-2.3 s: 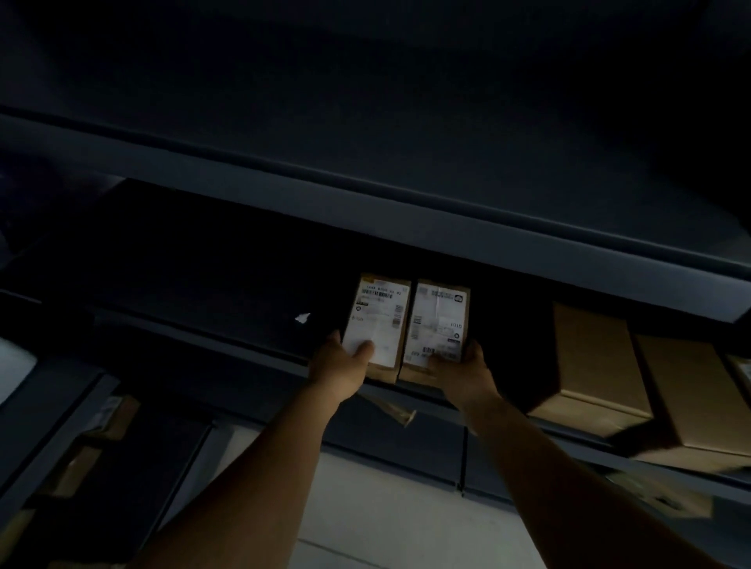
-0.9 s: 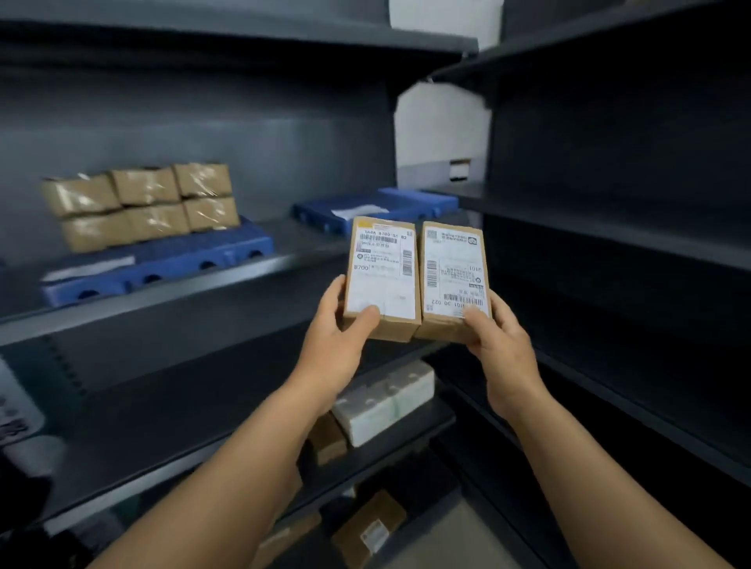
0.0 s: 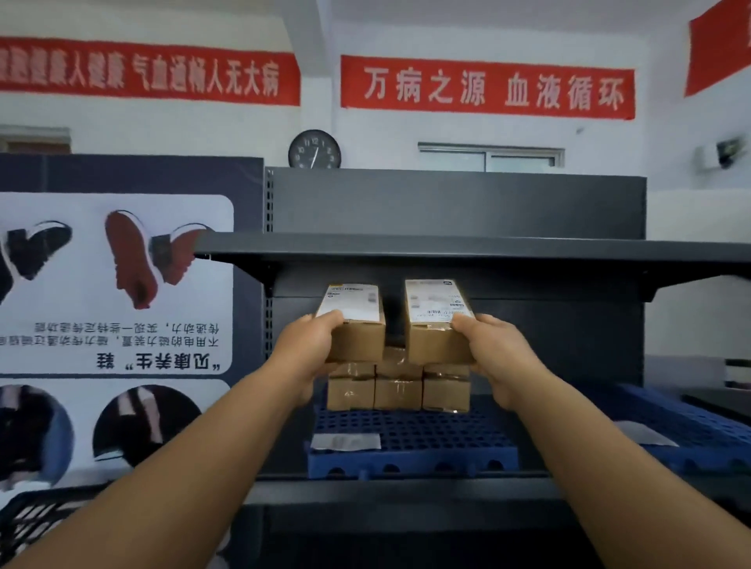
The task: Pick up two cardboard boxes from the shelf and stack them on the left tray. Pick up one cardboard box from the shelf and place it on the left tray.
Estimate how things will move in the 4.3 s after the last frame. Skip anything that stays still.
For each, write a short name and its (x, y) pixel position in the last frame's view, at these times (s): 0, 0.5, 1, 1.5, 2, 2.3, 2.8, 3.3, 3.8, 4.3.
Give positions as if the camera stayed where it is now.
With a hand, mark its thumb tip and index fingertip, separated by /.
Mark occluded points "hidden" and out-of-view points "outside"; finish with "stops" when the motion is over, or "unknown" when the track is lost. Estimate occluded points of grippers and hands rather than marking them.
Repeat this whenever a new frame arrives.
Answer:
small cardboard box with white label: (353, 321) (360, 305) (356, 322) (356, 326) stops
small cardboard box with white label: (438, 320) (404, 302) (398, 320) stops
left hand: (340, 315)/(341, 316) (349, 282)/(345, 299) (345, 298)/(338, 321) (342, 304)/(339, 327) (345, 303)/(333, 324) (352, 302)/(318, 311) (434, 424)/(418, 379) outside unknown
right hand: (451, 315)/(448, 317) (417, 285)/(421, 303) (409, 297)/(416, 319) (411, 301)/(415, 320) (406, 302)/(419, 318) (413, 298)/(432, 304) (461, 419)/(480, 384) outside unknown

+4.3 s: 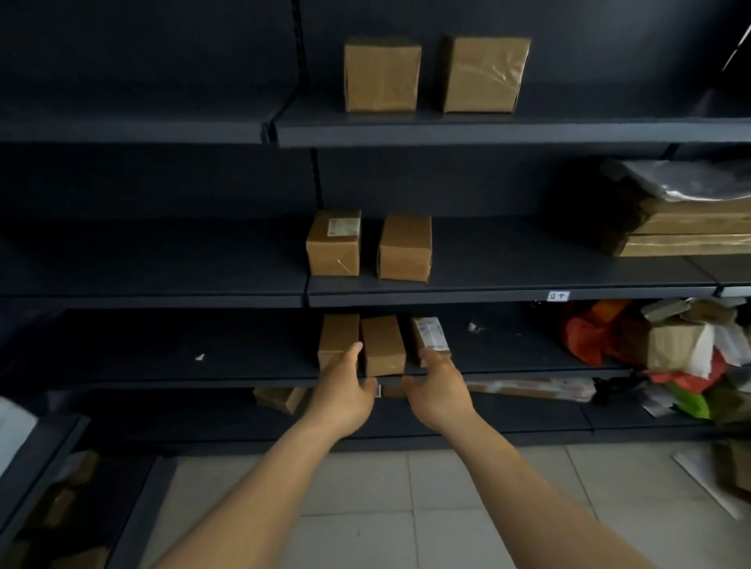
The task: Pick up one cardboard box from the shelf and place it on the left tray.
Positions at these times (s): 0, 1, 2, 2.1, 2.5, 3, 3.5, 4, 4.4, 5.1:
small cardboard box with white label: (431, 338) (431, 338) (357, 336) (330, 334) (51, 343) hidden hidden hidden hidden hidden
left hand: (374, 373)/(358, 333) (400, 340)/(389, 321) (369, 342)/(347, 334) (341, 342)/(319, 332) (51, 374)/outside unknown
right hand: (405, 375)/(422, 348) (418, 356)/(438, 332) (368, 362)/(385, 324) (343, 367)/(356, 319) (95, 359)/(96, 309) unknown

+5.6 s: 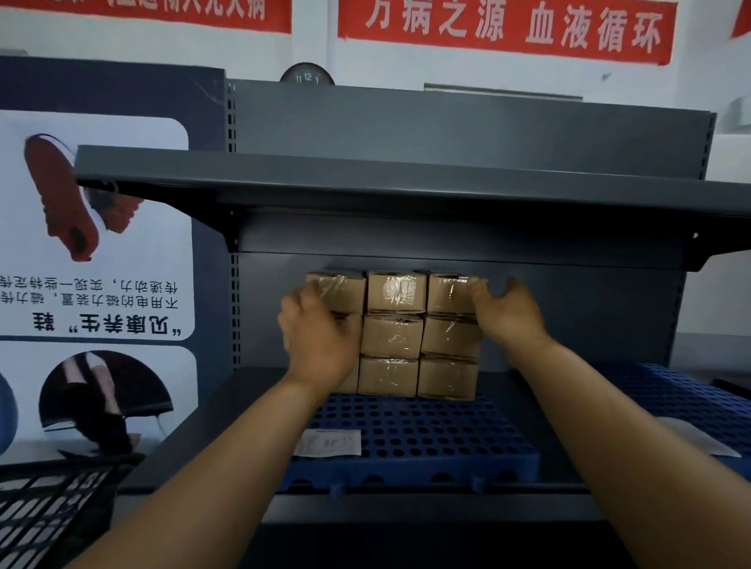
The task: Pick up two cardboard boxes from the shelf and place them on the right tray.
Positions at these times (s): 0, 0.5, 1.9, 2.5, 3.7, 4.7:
left hand: (353, 312)/(312, 279) (537, 404)/(512, 344) unknown
right hand: (472, 276)/(510, 277) (573, 399)/(615, 361) unknown

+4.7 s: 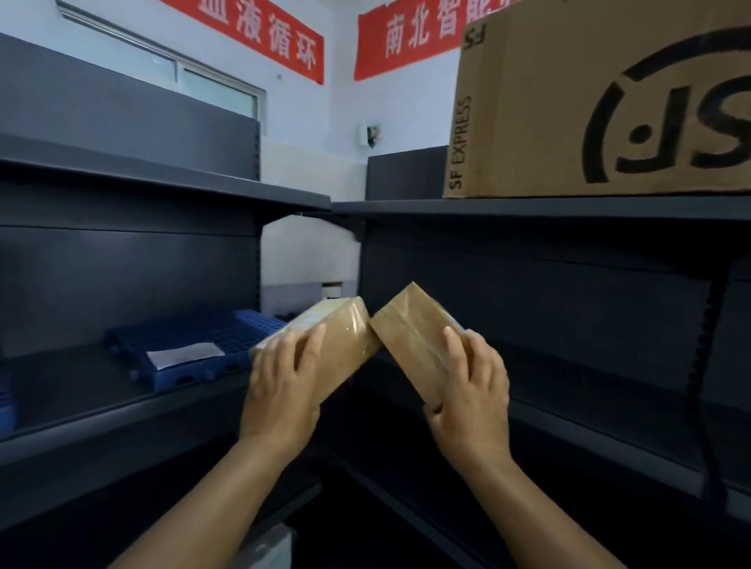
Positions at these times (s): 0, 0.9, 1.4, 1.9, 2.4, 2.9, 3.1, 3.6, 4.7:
taped cardboard box with pale barcode label: (323, 346) (168, 290) (340, 296) (409, 317) (411, 324) (374, 282) (338, 271) (182, 282) (148, 308)
taped cardboard box with white and yellow label: (420, 340) (264, 283) (392, 288) (461, 318) (459, 327) (424, 283) (388, 273) (246, 279) (206, 301)
left hand: (312, 414)/(312, 328) (188, 322)/(135, 254) (367, 315)/(340, 258) (441, 358)/(438, 311) (396, 308)/(395, 323) (356, 292)/(352, 281) (316, 276)/(313, 268) (146, 254)/(149, 279) (124, 292)/(111, 312)
right hand: (425, 411)/(448, 329) (249, 323)/(294, 256) (374, 315)/(397, 257) (422, 350)/(440, 300) (474, 315)/(483, 329) (436, 293)/(441, 287) (404, 279)/(403, 273) (274, 259)/(274, 271) (226, 283)/(237, 292)

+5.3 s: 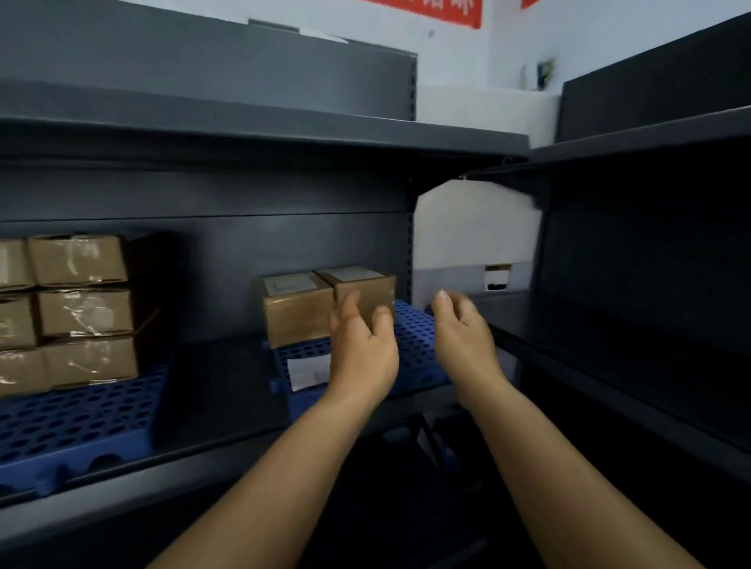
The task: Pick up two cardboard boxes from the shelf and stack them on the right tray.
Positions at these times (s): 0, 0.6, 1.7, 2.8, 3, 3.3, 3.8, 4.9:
cardboard box with small sticker: hidden hidden hidden hidden hidden hidden outside (286, 265)
left hand: (377, 300)/(352, 283) outside unknown
right hand: (442, 290)/(435, 291) outside unknown

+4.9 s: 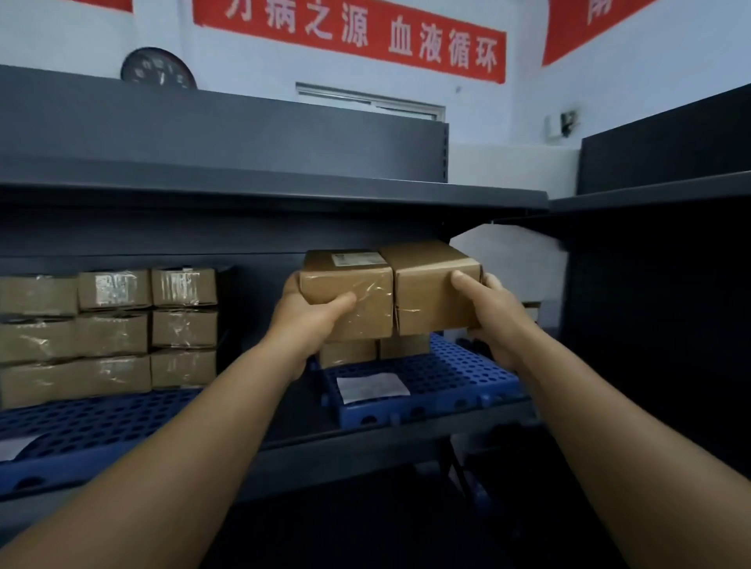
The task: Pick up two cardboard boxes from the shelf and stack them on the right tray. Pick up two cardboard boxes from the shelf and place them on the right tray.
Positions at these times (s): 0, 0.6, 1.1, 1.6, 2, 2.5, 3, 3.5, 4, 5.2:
plain cardboard box: (434, 287) (401, 281) (400, 285) (397, 284) (398, 286) (398, 286) hidden hidden hidden hidden
left hand: (354, 291)/(320, 274) (338, 295)/(319, 284) (339, 294)/(326, 291) (343, 294)/(310, 296) (377, 311)/(338, 287) outside/(493, 533) unknown
right hand: (453, 274)/(457, 272) (421, 277)/(420, 272) (420, 286)/(420, 276) (412, 288)/(427, 275) (439, 304)/(459, 292) outside unknown

